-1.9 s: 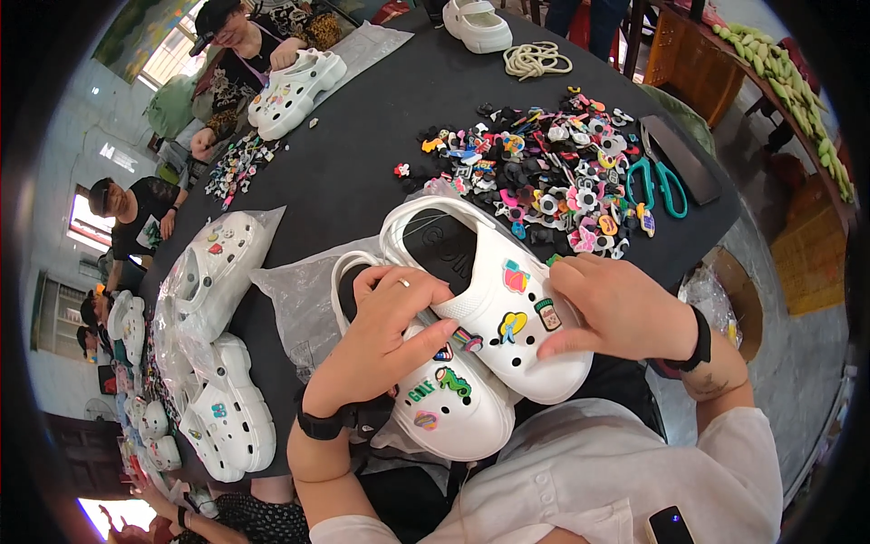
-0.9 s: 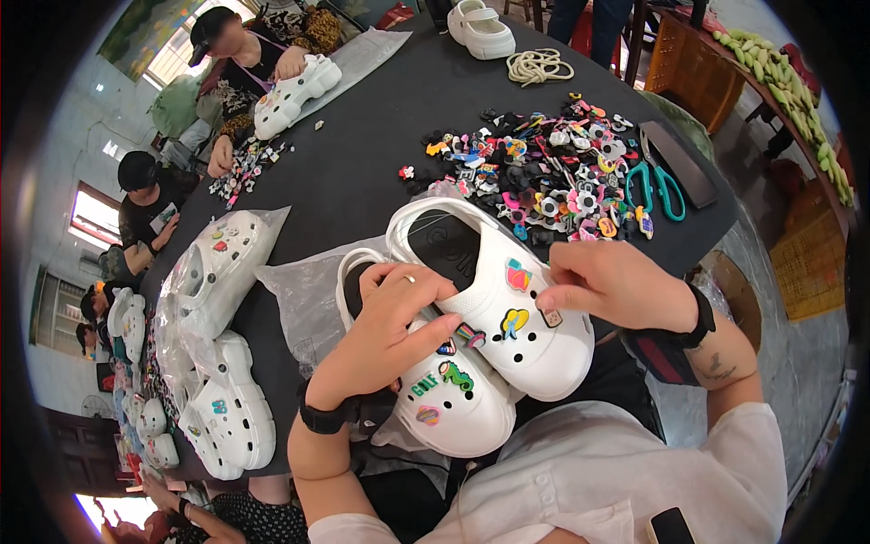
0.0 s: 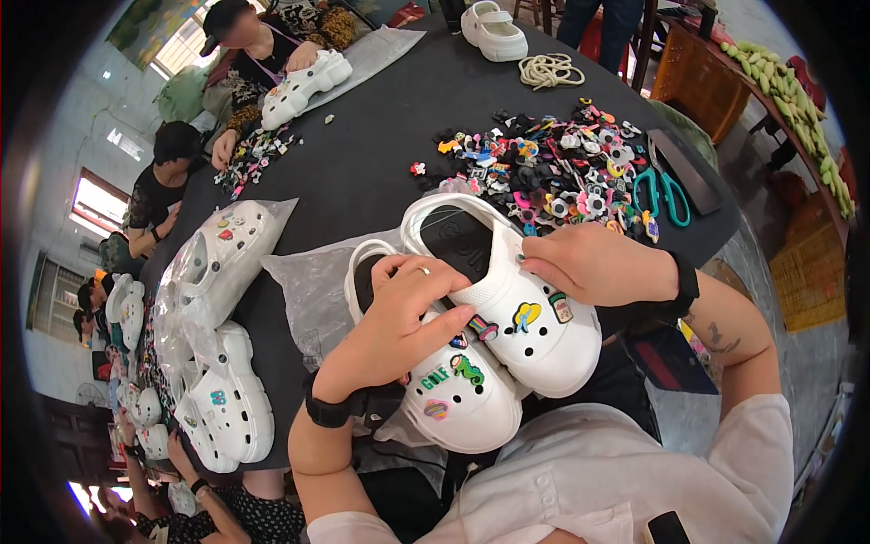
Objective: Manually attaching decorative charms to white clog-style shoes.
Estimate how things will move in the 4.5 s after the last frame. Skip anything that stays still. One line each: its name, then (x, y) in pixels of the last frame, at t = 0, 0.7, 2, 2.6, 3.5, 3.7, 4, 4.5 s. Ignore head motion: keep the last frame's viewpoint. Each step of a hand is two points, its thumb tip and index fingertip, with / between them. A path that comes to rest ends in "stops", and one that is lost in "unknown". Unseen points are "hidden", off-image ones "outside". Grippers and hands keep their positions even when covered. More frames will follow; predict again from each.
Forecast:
pink and blue charm: (544, 245) (570, 212) hidden hidden hidden hidden hidden hidden
green GOLF charm: (434, 378) (434, 378) (434, 378) (434, 378) (440, 380) (447, 380) (485, 362) (559, 324)
left hand: (467, 319)/(463, 296) (468, 321)/(466, 297) (448, 358)/(439, 354) (467, 343)/(455, 345) (462, 340)/(463, 358) (464, 337)/(465, 360) (464, 337)/(464, 359) (463, 347)/(457, 351)
right hand: (528, 275)/(538, 263) (580, 214)/(590, 220) (536, 405)/(577, 383) (477, 428)/(504, 405) (439, 402)/(472, 364) (443, 387)/(473, 366) (452, 384)/(471, 380) (571, 301)/(581, 324)

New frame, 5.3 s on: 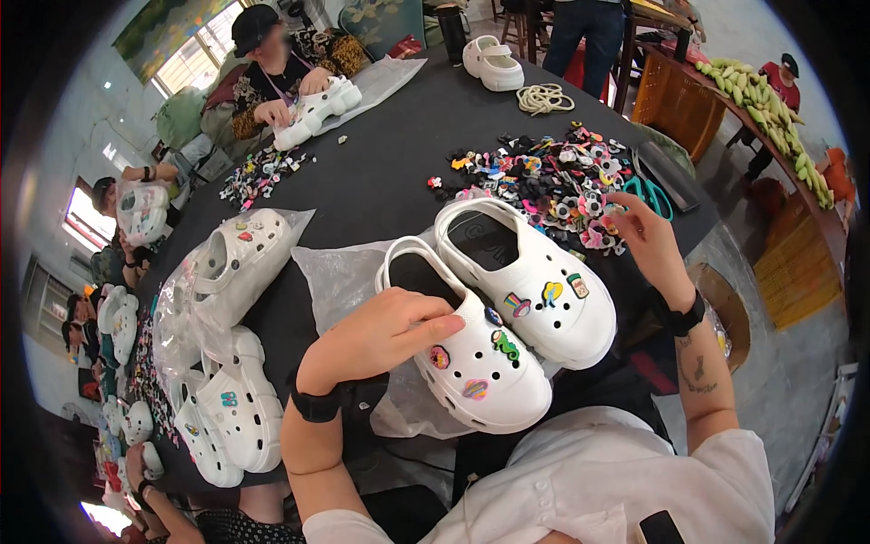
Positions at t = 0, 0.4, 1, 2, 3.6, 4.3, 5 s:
white clog with green dinosaur charm: (466, 347) (468, 346) (463, 350) (443, 353) stops
white clog with hat and flip-flop charms: (533, 283) (533, 283) (545, 299) (529, 313) stops
translucent plastic bag: (349, 286) (349, 286) (349, 286) (393, 234) (433, 184) (429, 155) (365, 161)
left hand: (459, 326)/(446, 333) (394, 314)/(398, 301) (374, 388)/(353, 358) (532, 355)/(568, 327) (411, 202)/(379, 152) (405, 211)/(361, 143) (396, 218)/(353, 154)
right hand: (615, 219)/(614, 204) (597, 280)/(587, 226) (500, 337)/(468, 296) (515, 274)/(445, 230) (412, 244)/(387, 213) (501, 179)/(473, 155) (475, 321)/(447, 115)

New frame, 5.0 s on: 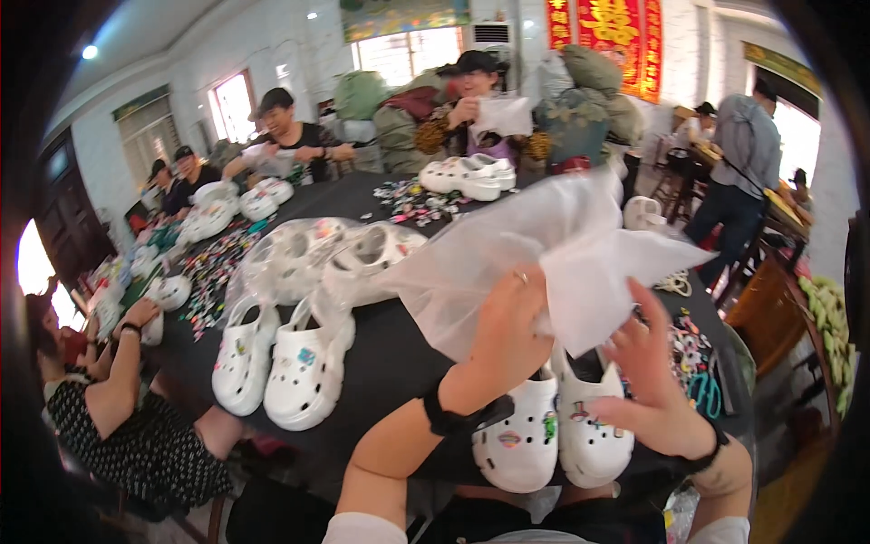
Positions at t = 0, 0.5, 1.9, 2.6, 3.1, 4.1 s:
translucent plastic bag: (544, 265) (562, 332) (612, 308) (597, 386) (606, 339) (587, 359)
left hand: (556, 322)/(564, 268) (573, 407)/(604, 352) (599, 351)/(591, 284) (607, 399)/(621, 365) (580, 328)/(572, 291) (562, 405)/(573, 335)
right hand: (588, 413)/(631, 281) (614, 370)/(611, 308) (614, 333)/(608, 305) (574, 432)/(612, 311) (618, 345)/(624, 314) (595, 353)/(584, 341)

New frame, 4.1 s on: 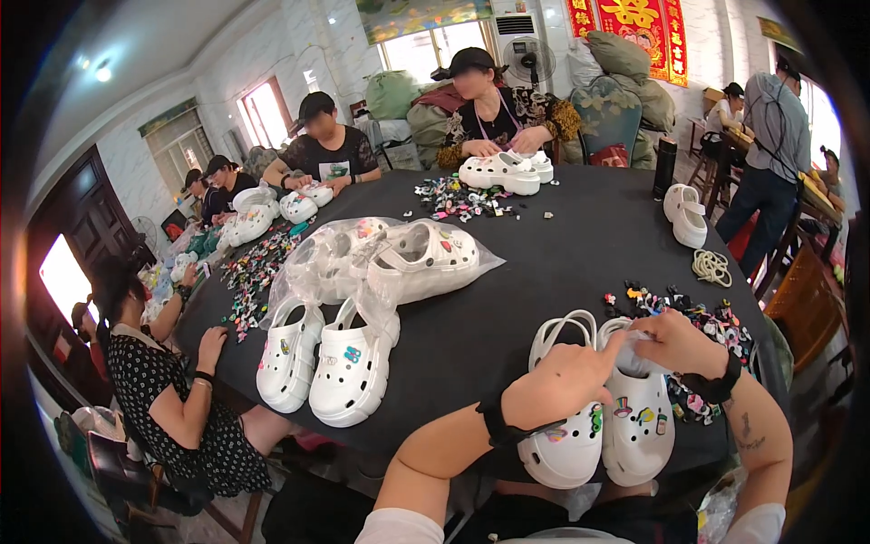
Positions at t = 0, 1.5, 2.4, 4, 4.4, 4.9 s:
white clog with green dinosaur charm: (560, 424) (560, 424) (560, 424) (482, 435) (163, 318) (204, 326)
white clog with hat and flip-flop charms: (635, 415) (640, 421) (646, 412) (573, 444) (219, 297) (233, 337)
translucent plastic bag: (633, 354) (626, 381) (633, 377) (569, 393) (569, 393) hidden
left hand: (607, 402)/(620, 329) (611, 398)/(625, 323) (624, 363)/(623, 329) (533, 462)/(542, 416) (212, 341)/(199, 312) (220, 341)/(223, 327)
right hand: (642, 348)/(632, 335) (622, 422)/(638, 386) (615, 414)/(638, 356) (684, 407)/(684, 413) stops

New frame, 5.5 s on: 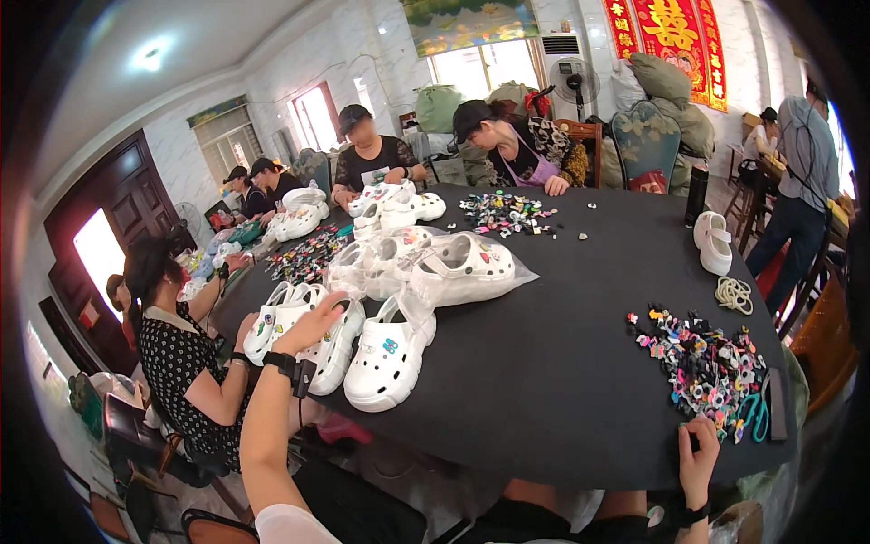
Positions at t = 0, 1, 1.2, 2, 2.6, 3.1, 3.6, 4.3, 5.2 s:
white clog with pink charms: (333, 348) (325, 385) (319, 390) (556, 427) (594, 426) (592, 427) (613, 440) (610, 443) (599, 440)
white clog with blue and silver charms: (389, 351) (383, 362) (370, 361) (634, 404) (656, 393) (656, 394) (671, 400) (672, 408) (666, 412)
left hand: (339, 313)/(338, 291) (354, 368)/(356, 341) (335, 374)/(343, 343) (597, 392)/(595, 372) (621, 377)/(639, 355) (615, 387)/(636, 371) (631, 404)/(646, 386) (616, 406)/(654, 375) (608, 398)/(659, 369)
right hand: (686, 432)/(689, 432) (676, 438)/(681, 438) (675, 440)/(679, 439) (678, 435)/(683, 431) (689, 432)/(691, 415) (704, 427)/(708, 426) (713, 421)/(713, 421) (719, 423)/(721, 415) (711, 425)/(719, 414)

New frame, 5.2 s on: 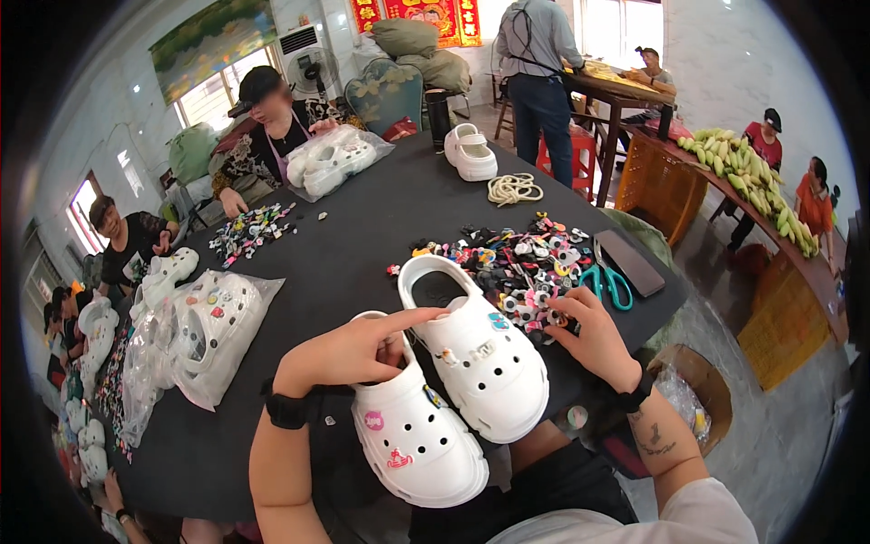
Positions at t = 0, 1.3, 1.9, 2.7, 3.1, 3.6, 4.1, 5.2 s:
small pale metallic charm: hidden (557, 301) (523, 340) (512, 332) (503, 332) (498, 336) (491, 344) (501, 337)
left hand: (395, 373)/(439, 310) (403, 372)/(447, 309) (405, 371)/(447, 309) (407, 370)/(448, 309) stops
right hand: (555, 327)/(557, 311) (575, 306)/(570, 302) (526, 326)/(517, 322) (524, 332)/(520, 318) (512, 335)/(500, 307) (503, 340)/(475, 293) (491, 351)/(470, 287) (511, 346)/(517, 344)

